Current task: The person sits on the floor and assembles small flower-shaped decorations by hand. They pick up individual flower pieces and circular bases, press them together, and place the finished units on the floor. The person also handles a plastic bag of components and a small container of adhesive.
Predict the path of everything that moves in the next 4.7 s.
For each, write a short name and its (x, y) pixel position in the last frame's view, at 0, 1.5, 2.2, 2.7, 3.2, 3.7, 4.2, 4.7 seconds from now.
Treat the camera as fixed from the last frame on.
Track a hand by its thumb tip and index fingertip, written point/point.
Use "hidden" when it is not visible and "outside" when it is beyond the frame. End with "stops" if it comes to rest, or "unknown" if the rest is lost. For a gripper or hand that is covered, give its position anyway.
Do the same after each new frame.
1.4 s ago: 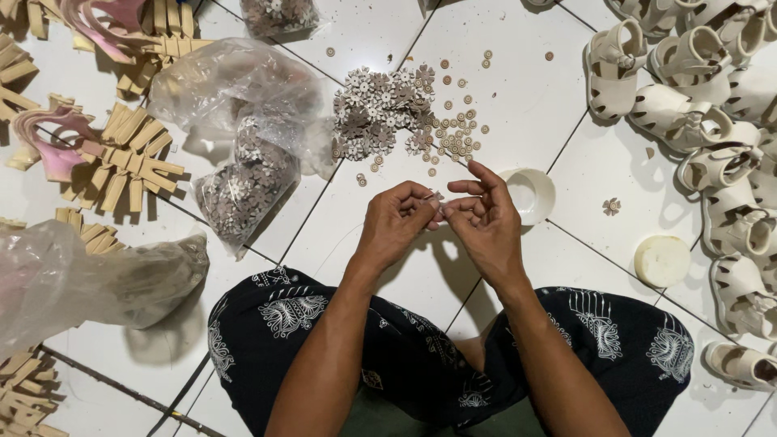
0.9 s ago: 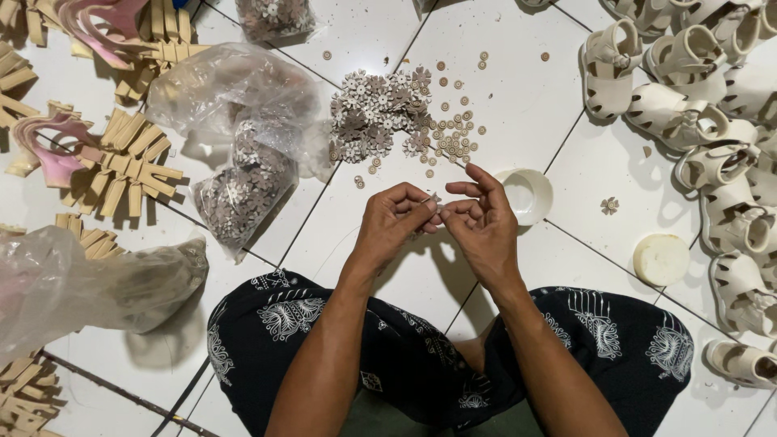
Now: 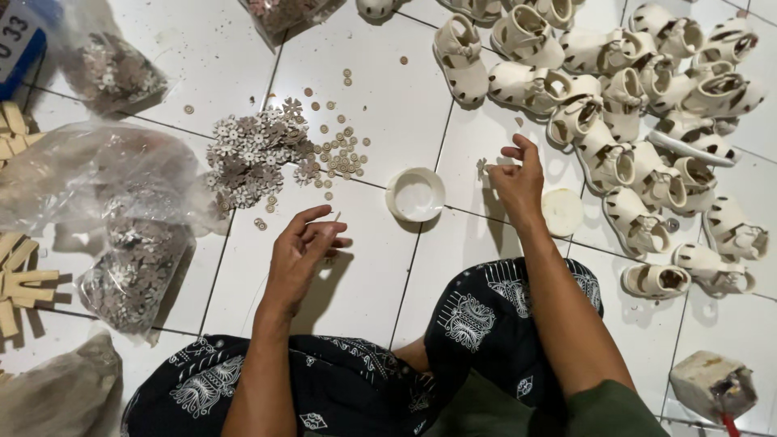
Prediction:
small taupe flower piece: hidden hidden hidden hidden hidden hidden (287, 168) (365, 222)
left hand: (330, 228)/(329, 207) (571, 328)/(545, 260) (447, 228)/(474, 211) (385, 244)/(361, 224) (298, 172)/(286, 148) (302, 136)/(298, 124) (311, 160)/(303, 150) (358, 214)/(362, 208)
right hand: (492, 163)/(516, 127) (623, 188)/(721, 80) (466, 204)/(489, 132) (439, 202)/(479, 162) (408, 185)/(451, 133) (393, 199)/(421, 127) (409, 195)/(436, 127) (366, 211)/(375, 168)

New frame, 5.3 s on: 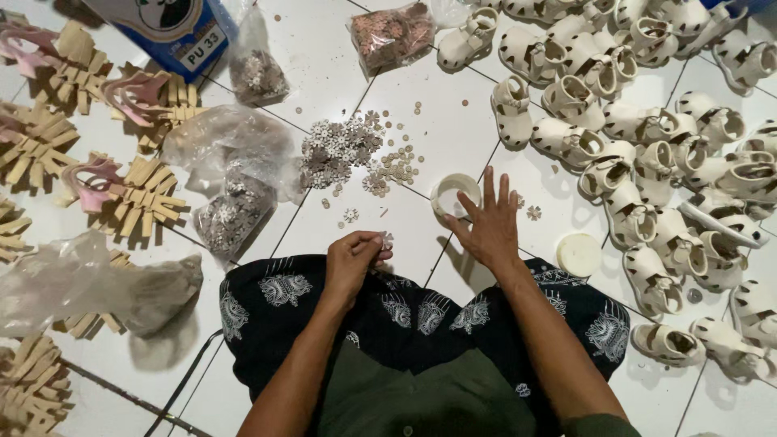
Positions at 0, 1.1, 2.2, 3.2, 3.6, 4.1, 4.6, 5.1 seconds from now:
small taupe flower piece: (385, 240) (405, 241) (417, 248) (382, 250) (376, 246) (396, 240) (424, 250) (427, 256)
tiny round beige base: hidden hidden hidden hidden hidden (436, 192) (447, 253) (431, 253)
left hand: (381, 235)/(386, 234) (394, 238)/(402, 241) (408, 248)/(418, 247) (370, 247)/(379, 248) (365, 243)/(373, 245) (385, 237)/(393, 239) (414, 249)/(420, 249) (420, 252)/(429, 253)
right hand: (437, 211)/(453, 183) (439, 261)/(433, 239) (427, 275)/(414, 247) (423, 161)/(426, 120) (412, 156)/(413, 135) (437, 193)/(444, 166) (456, 253)/(476, 215) (438, 257)/(460, 226)

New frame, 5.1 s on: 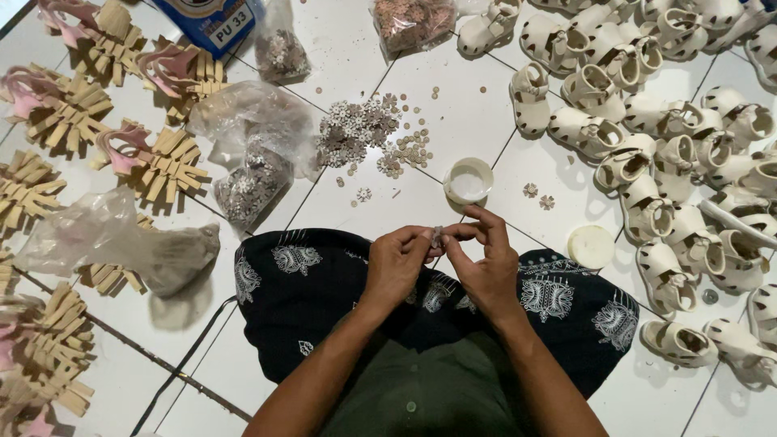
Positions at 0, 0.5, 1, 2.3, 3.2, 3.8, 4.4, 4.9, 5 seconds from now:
small taupe flower piece: (436, 237) (440, 242) (443, 253) (440, 257) (534, 206) stops
small taupe flower piece: hidden hidden hidden hidden hidden hidden (383, 161) (388, 178) (396, 191)
tiny round beige base: (439, 233) (440, 242) hidden hidden hidden hidden (531, 206) stops
left hand: (429, 232)/(438, 234) (427, 235)/(440, 239) (437, 251)/(441, 251) (442, 260)/(445, 264) (431, 252)/(430, 243) (408, 231)/(407, 252) (373, 204)/(377, 223) (375, 201)/(374, 192) (382, 199)/(380, 190)
right hand: (447, 238)/(470, 207) (457, 238)/(472, 208) (452, 247)/(468, 216) (452, 254)/(463, 223) (546, 192)/(566, 178) (543, 192)/(563, 175) (385, 155)/(381, 122) (397, 173)/(403, 150) (400, 182)/(407, 156)

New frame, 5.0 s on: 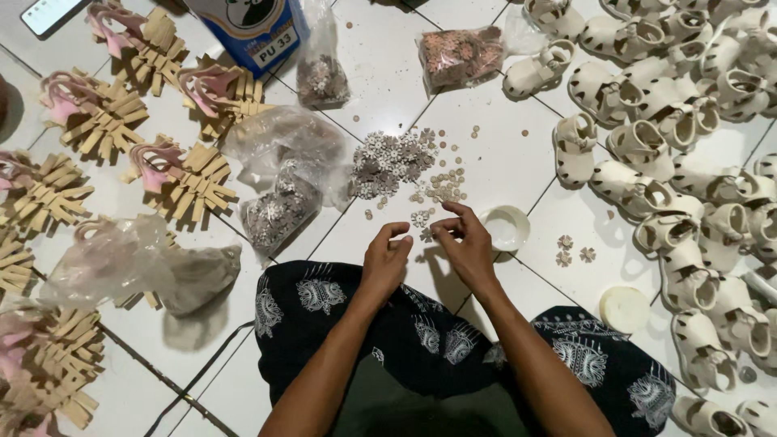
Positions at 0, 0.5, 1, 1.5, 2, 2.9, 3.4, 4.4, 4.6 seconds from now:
small taupe flower piece: (427, 233) (437, 268) (424, 269) (425, 269) (434, 265) (452, 269) (453, 272) (446, 279) (431, 274)
left hand: (411, 238)/(409, 226) (434, 276)/(427, 257) (417, 267)/(423, 265) (420, 266)/(425, 264) (425, 263)/(432, 265) (442, 271)/(451, 272) (444, 273)/(454, 273) (435, 275)/(446, 284) (421, 271)/(431, 275)
right hand: (432, 224)/(442, 197) (444, 270)/(448, 241) (484, 242)/(503, 217) (491, 247)/(504, 230) (491, 258)/(503, 250) (464, 301)/(452, 275) (465, 301)/(453, 272) (497, 281)/(515, 249) (459, 248)/(471, 220)

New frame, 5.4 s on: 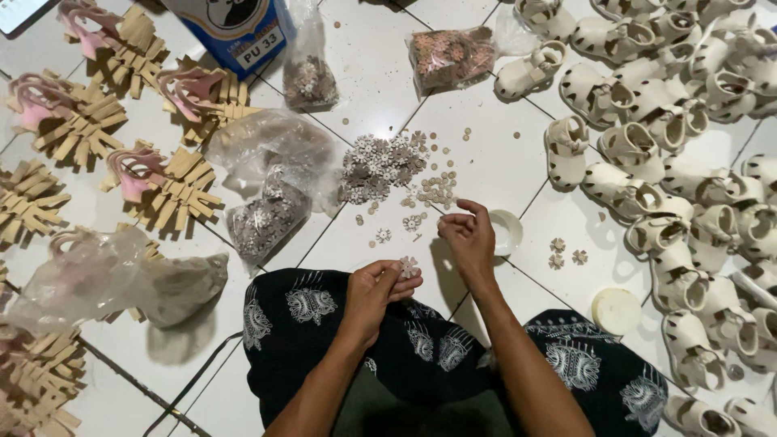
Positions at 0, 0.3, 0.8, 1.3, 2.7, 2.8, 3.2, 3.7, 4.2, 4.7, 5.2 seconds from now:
small taupe flower piece: (408, 266) (434, 269) (442, 277) (446, 281) (448, 284) (447, 285) (448, 291) (452, 293) (496, 276) (542, 228) (542, 228)
tiny round beige base: (441, 218) (464, 247) (452, 278) (446, 279) (447, 282) (446, 283) hidden hidden hidden (542, 228) (542, 228)
left hand: (396, 263)/(409, 269) (422, 266)/(434, 272) (431, 273)/(442, 275) (433, 278)/(446, 283) (447, 289)/(453, 296) (448, 290)/(453, 297) (446, 296)/(450, 302) (451, 297)/(453, 303) (455, 298)/(457, 286) (432, 289)/(433, 281) (402, 264)/(404, 272)
right hand: (439, 219)/(456, 198) (469, 249)/(481, 228) (459, 291)/(476, 262) (469, 282)/(482, 254) (462, 286)/(474, 257) (462, 289)/(474, 258) (461, 295)/(471, 265) (464, 298)/(474, 268) (513, 280)/(529, 255) (574, 225)/(591, 208) (436, 233)/(442, 206)

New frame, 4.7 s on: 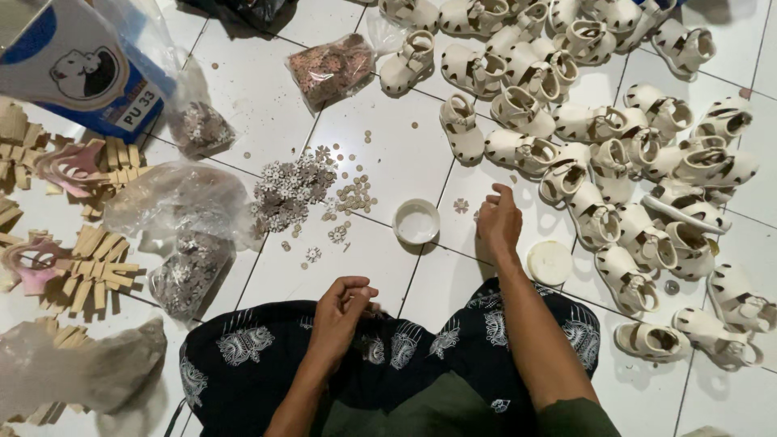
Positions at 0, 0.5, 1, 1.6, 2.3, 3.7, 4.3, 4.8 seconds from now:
small taupe flower piece: (336, 234) (336, 234) (336, 232) (344, 269) (358, 270) (376, 268) stops
left hand: (366, 292)/(368, 283) (330, 276)/(337, 283) (325, 277)/(331, 276) (340, 264)/(344, 268) (352, 272)/(356, 267) (366, 271)/(374, 267) stops
right hand: (485, 194)/(496, 173) (356, 237)/(356, 210) (332, 237)/(323, 204) (344, 241)/(345, 211) (404, 236)/(417, 207) (441, 236)/(429, 232) (391, 293)/(369, 268) (390, 294)/(371, 267)

